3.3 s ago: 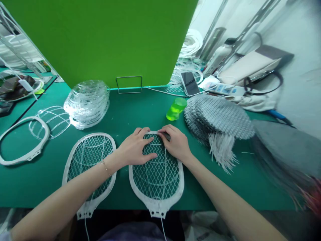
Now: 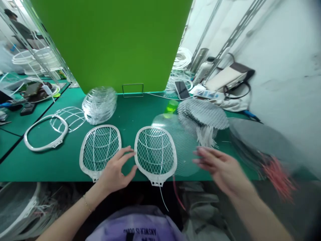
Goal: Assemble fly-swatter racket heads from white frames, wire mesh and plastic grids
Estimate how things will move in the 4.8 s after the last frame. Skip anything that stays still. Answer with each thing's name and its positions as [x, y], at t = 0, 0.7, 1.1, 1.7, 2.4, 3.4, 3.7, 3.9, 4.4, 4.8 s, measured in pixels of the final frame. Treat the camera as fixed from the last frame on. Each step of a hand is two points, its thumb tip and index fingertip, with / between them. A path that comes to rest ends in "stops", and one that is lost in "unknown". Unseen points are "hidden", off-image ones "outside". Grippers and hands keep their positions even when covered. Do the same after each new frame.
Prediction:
left hand: [135, 166]/[139, 154] [144, 172]/[145, 148] [144, 173]/[145, 156] [144, 173]/[150, 159] [144, 166]/[139, 139] [144, 168]/[136, 137] [144, 168]/[139, 138] [144, 168]/[139, 138] [146, 170]/[145, 150] [155, 162]/[158, 159]

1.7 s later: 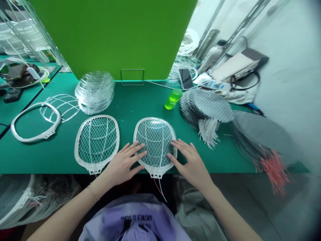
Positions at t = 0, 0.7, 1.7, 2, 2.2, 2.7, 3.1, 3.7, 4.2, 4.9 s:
left hand: [143, 166]/[149, 153] [143, 159]/[138, 132] [143, 162]/[135, 130] [143, 162]/[138, 131] [143, 162]/[138, 131] [145, 163]/[144, 143] [155, 156]/[157, 152] [158, 165]/[156, 155] [156, 167]/[156, 155] [154, 166]/[156, 153]
right hand: [170, 155]/[168, 144] [170, 134]/[171, 130] [168, 129]/[174, 123] [167, 129]/[173, 123] [167, 128]/[173, 122] [173, 132]/[173, 126] [167, 161]/[167, 155] [163, 183]/[156, 175] [162, 180]/[156, 175] [158, 182]/[153, 182]

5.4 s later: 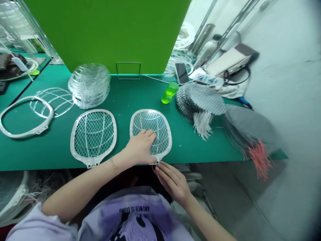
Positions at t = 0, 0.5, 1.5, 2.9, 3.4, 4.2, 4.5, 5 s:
white racket frame with mesh and grid: [94, 136] [94, 136] [94, 136] [98, 137] [90, 145] [133, 140] [153, 133] [150, 134]
left hand: [155, 157]/[155, 141] [154, 158]/[156, 142] [101, 169]/[105, 147] [102, 168]/[107, 165] [83, 179]/[88, 161] [104, 144]/[108, 139] [133, 131]/[131, 128] [132, 131]/[130, 125]
right hand: [159, 176]/[155, 170] [161, 175]/[156, 176] [117, 179]/[110, 171] [108, 175]/[105, 176] [94, 189]/[96, 182] [151, 159]/[152, 157] [174, 126]/[173, 120] [169, 126]/[168, 121]

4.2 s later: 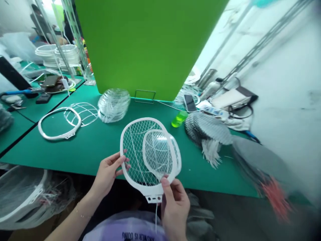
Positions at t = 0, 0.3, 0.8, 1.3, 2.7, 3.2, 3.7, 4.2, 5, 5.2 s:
white racket frame with mesh and grid: [162, 154] [162, 154] [162, 155] [162, 155] [161, 160] [162, 161] [152, 156] stops
white racket frame with mesh and grid: [148, 156] [164, 152] [161, 153] [162, 154] [161, 159] [161, 160] [152, 155] stops
fine wire mesh sheet with red lead: [162, 153] [162, 153] [162, 153] [162, 154] [161, 158] [161, 159] [152, 155] stops
green squeeze bottle: [179, 119] [179, 119] [179, 119] [179, 119] [179, 119] [179, 119] [179, 119] [179, 119] [174, 177] [181, 162]
left hand: [127, 155]/[127, 151] [150, 147]/[146, 145] [146, 147]/[144, 141] [161, 156]/[158, 142] [168, 150]/[162, 130] [171, 153]/[167, 132] [159, 152]/[157, 136] [159, 164]/[160, 148] [159, 163]/[161, 148] [164, 168]/[161, 148]
right hand: [166, 175]/[165, 175] [186, 148]/[183, 143] [180, 148]/[178, 143] [180, 150]/[179, 144] [169, 142]/[166, 132] [166, 141]/[163, 131] [160, 137]/[162, 127] [163, 143]/[173, 130] [171, 173]/[175, 170] [180, 155]/[184, 156]

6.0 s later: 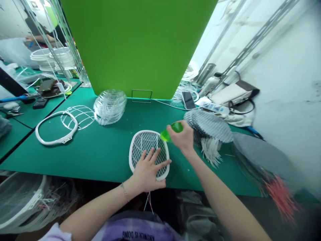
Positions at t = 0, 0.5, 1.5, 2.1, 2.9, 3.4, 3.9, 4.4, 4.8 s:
white racket frame with mesh and grid: [149, 157] [149, 157] [149, 158] [149, 159] [149, 159] [149, 158] [147, 173] [137, 210] [131, 214]
white racket frame with mesh and grid: [149, 157] [149, 156] [149, 157] [149, 159] [149, 157] [149, 157] [147, 171] [137, 212] [131, 215]
fine wire mesh sheet with red lead: [149, 157] [149, 156] hidden hidden [149, 157] [149, 157] [147, 171] hidden hidden
green squeeze bottle: [171, 131] [151, 122] [127, 146] [138, 169] [162, 178] [175, 121] stops
left hand: [166, 182]/[171, 160] [168, 180]/[172, 159] [167, 179]/[172, 161] [147, 143]/[151, 134] [155, 146]/[155, 133] [137, 139]/[133, 131] [131, 149]/[133, 144] [127, 210]/[138, 194] [127, 221]/[135, 201]
right hand: [165, 128]/[170, 128] [147, 118]/[152, 115] [121, 148]/[124, 144] [133, 165]/[137, 161] [160, 168]/[166, 166] [172, 114]/[183, 113] [169, 152]/[166, 151] [159, 212]/[153, 203] [139, 220]/[135, 209]

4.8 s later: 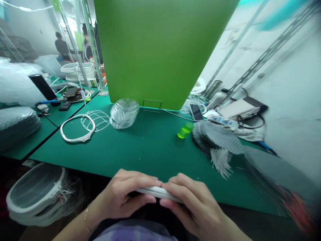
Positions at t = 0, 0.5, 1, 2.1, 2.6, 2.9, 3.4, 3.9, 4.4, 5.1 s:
white racket frame with mesh and grid: [156, 194] [149, 179] [143, 174] [150, 159] [140, 157] stops
white racket frame with mesh and grid: [156, 195] [149, 179] [143, 174] [150, 161] [140, 158] stops
fine wire mesh sheet with red lead: hidden hidden hidden [150, 159] [140, 156] stops
green squeeze bottle: [185, 131] [185, 131] [185, 131] [185, 131] [185, 131] [172, 125] [150, 130] [158, 147] [162, 158] [184, 129]
left hand: [153, 200]/[159, 185] [147, 183]/[155, 174] [135, 173]/[144, 167] [144, 142]/[142, 129] [153, 168]/[151, 150] [155, 175]/[151, 151] [157, 174]/[159, 159] [149, 145]/[154, 140] [150, 146]/[154, 141] [149, 142]/[153, 134]
right hand: [164, 198]/[160, 190] [154, 181]/[152, 180] [149, 173]/[150, 167] [167, 161]/[171, 178] [184, 125]/[196, 120] [167, 121]/[172, 119] [146, 126]/[150, 124] [152, 139]/[158, 138] [156, 154]/[162, 152] [179, 124]/[188, 126]

